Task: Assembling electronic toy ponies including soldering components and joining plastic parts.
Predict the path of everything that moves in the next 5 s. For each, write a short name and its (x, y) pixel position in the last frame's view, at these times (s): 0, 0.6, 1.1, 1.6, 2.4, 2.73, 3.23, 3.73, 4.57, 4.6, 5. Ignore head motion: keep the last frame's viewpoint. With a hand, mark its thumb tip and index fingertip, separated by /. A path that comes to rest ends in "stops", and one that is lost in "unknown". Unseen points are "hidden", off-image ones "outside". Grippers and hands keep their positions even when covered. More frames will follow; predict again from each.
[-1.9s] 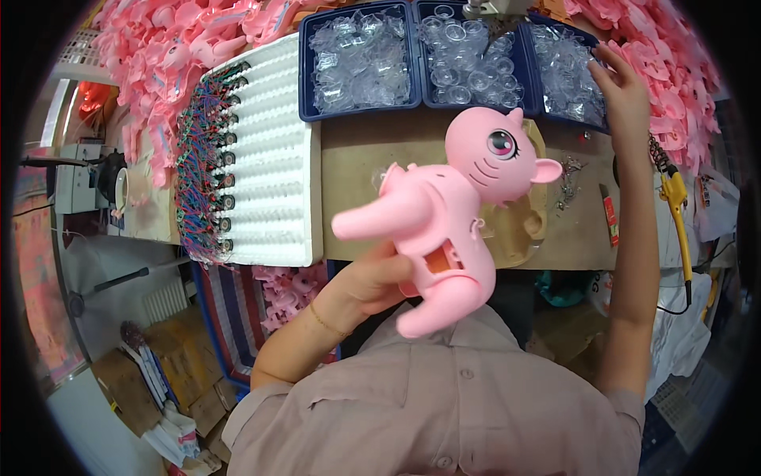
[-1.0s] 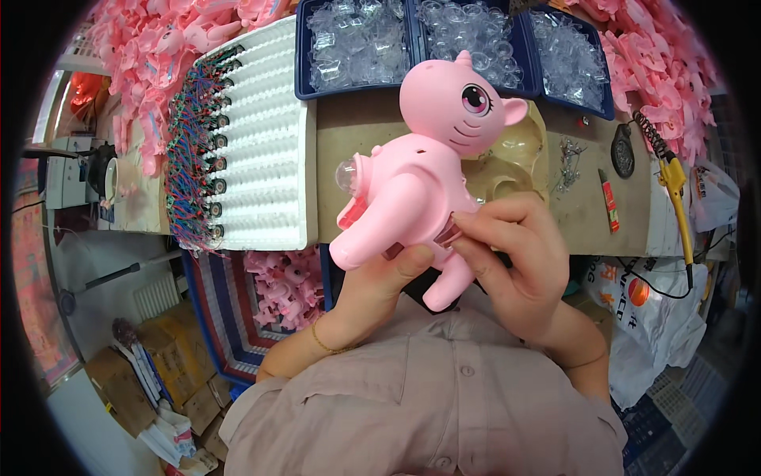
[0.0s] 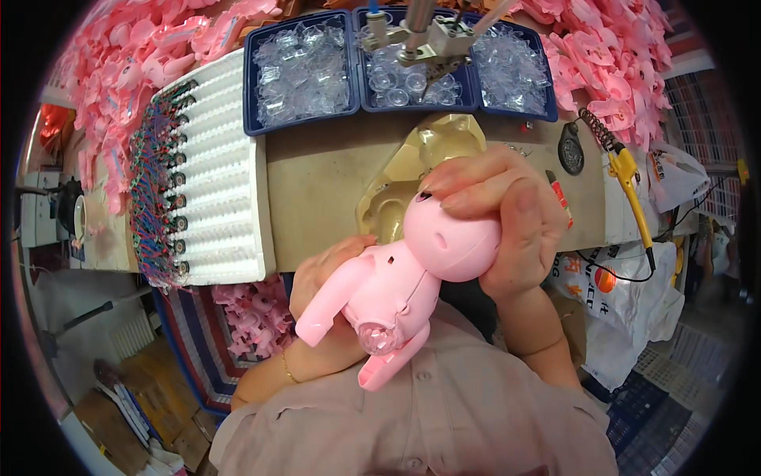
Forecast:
assembled pink toy pony: (407, 268) (389, 305) (406, 291) (420, 313) (416, 290) (325, 300) hidden hidden hidden hidden hidden
left hand: (405, 278)/(404, 254) (307, 333)/(415, 303) (327, 291)/(425, 320) (390, 340)/(397, 276) (427, 359)/(417, 263) (343, 316)/(325, 265) (269, 305)/(271, 299) (252, 114)/(258, 105) outside outside outside
right hand: (532, 191)/(449, 208) (428, 334)/(427, 187) (405, 317)/(437, 182) (449, 354)/(414, 292) (434, 339)/(409, 285) (395, 309)/(370, 275) (486, 210)/(489, 208) outside/(505, 10) outside outside outside

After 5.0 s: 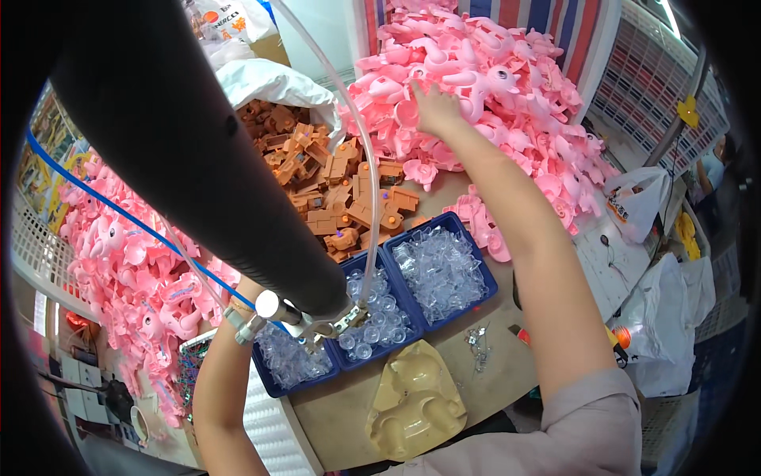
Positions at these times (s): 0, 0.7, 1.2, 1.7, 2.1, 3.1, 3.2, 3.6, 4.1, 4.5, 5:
orange motor gearbox: hidden hidden hidden (268, 352) (362, 435) (401, 426) (410, 431) (410, 446) (439, 391) (418, 403) (418, 403)
left hand: (289, 239)/(285, 231) (301, 221)/(285, 194) (273, 214)/(258, 212) (244, 378)/(259, 354) (337, 453)/(345, 423) (387, 440)/(386, 414) (392, 443)/(399, 419) (405, 459)/(392, 436) (444, 428)/(409, 408) (348, 448)/(337, 441) (208, 433)/(199, 432)
right hand: (415, 123)/(414, 80) (367, 179)/(369, 163) (429, 143)/(425, 132) (457, 413)/(454, 405) (438, 434)/(430, 408) (420, 452)/(411, 393) (419, 460)/(409, 396) (438, 460)/(419, 416) (457, 373)/(439, 354) (470, 349)/(452, 333) (494, 349)/(480, 342)

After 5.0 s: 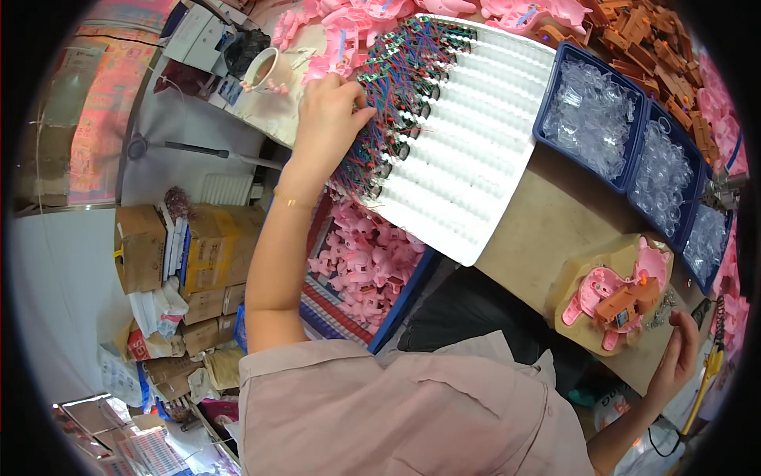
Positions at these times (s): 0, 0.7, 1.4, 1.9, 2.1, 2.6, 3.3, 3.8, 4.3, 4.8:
multicolored wire harness with speaker: (366, 107) (532, 191) (467, 133) (465, 106) (405, 94) (463, 147) (587, 286) (627, 303) (617, 271) (615, 242)
multicolored wire harness with speaker: hidden hidden (469, 161) (483, 175) (464, 179) (495, 192) (510, 179) stops
left hand: (369, 110)/(360, 100) (505, 187)/(511, 173) (441, 129)/(441, 113) (435, 116)/(438, 98) (384, 106)/(386, 84) (436, 150)/(439, 138) (562, 296)/(574, 227) (614, 306)/(618, 246) (597, 275)/(604, 236) (610, 250)/(616, 229)
right hand: (679, 336)/(680, 318) (588, 333)/(580, 320) (585, 336)/(578, 325) (503, 185)/(518, 169) (479, 169)/(486, 156) (500, 161)/(500, 160) (597, 296)/(599, 270) (638, 309)/(632, 299) (635, 285)/(642, 273) (643, 249)/(643, 224)

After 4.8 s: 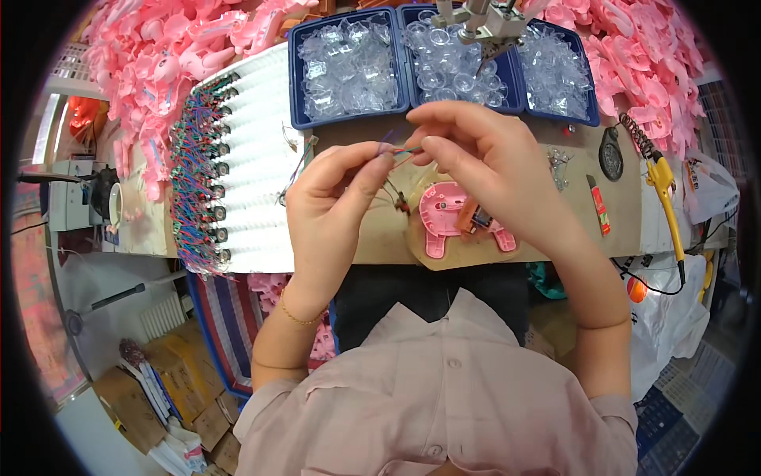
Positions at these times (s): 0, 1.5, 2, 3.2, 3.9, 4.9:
multicolored wire harness with speaker: (392, 157) (428, 218) (432, 212) (430, 212) (440, 200) (440, 200)
yellow soldering gun: (660, 175) (626, 254) (537, 301) (565, 302) (546, 281) (554, 280)
left hand: (393, 168)/(388, 145) (446, 253)/(451, 248) (450, 236)/(450, 228) (450, 236)/(450, 228) (465, 226)/(460, 223) (465, 225)/(460, 224)
right hand: (427, 140)/(415, 118) (645, 282)/(659, 249) (539, 355)/(576, 313) (577, 342)/(577, 284) (553, 340)/(587, 294) (550, 342)/(589, 294)

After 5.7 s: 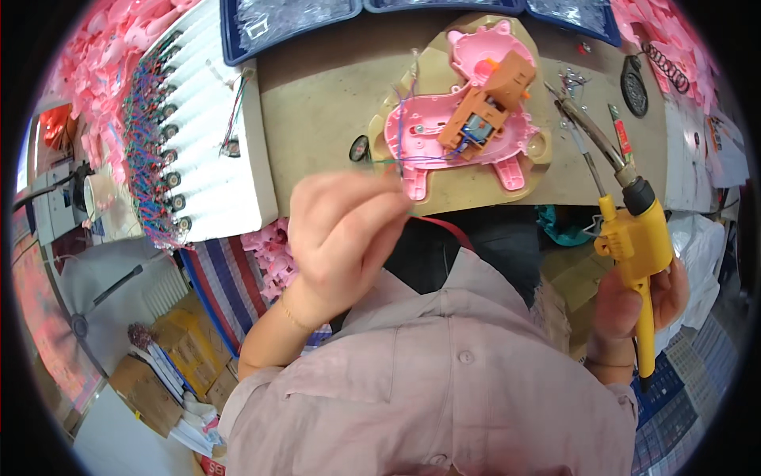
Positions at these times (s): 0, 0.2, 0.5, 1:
multicolored wire harness with speaker: (402, 159) (413, 128) (404, 125) (407, 130)
yellow soldering gun: (635, 238) (635, 229) (613, 249) (579, 256)
left hand: (405, 216)/(409, 201) (450, 181)/(451, 168) (454, 172)/(454, 165) (448, 173)/(449, 166)
right hand: (618, 295)/(667, 248) (627, 293)/(663, 237) (606, 333)/(650, 261) (597, 320)/(632, 245)

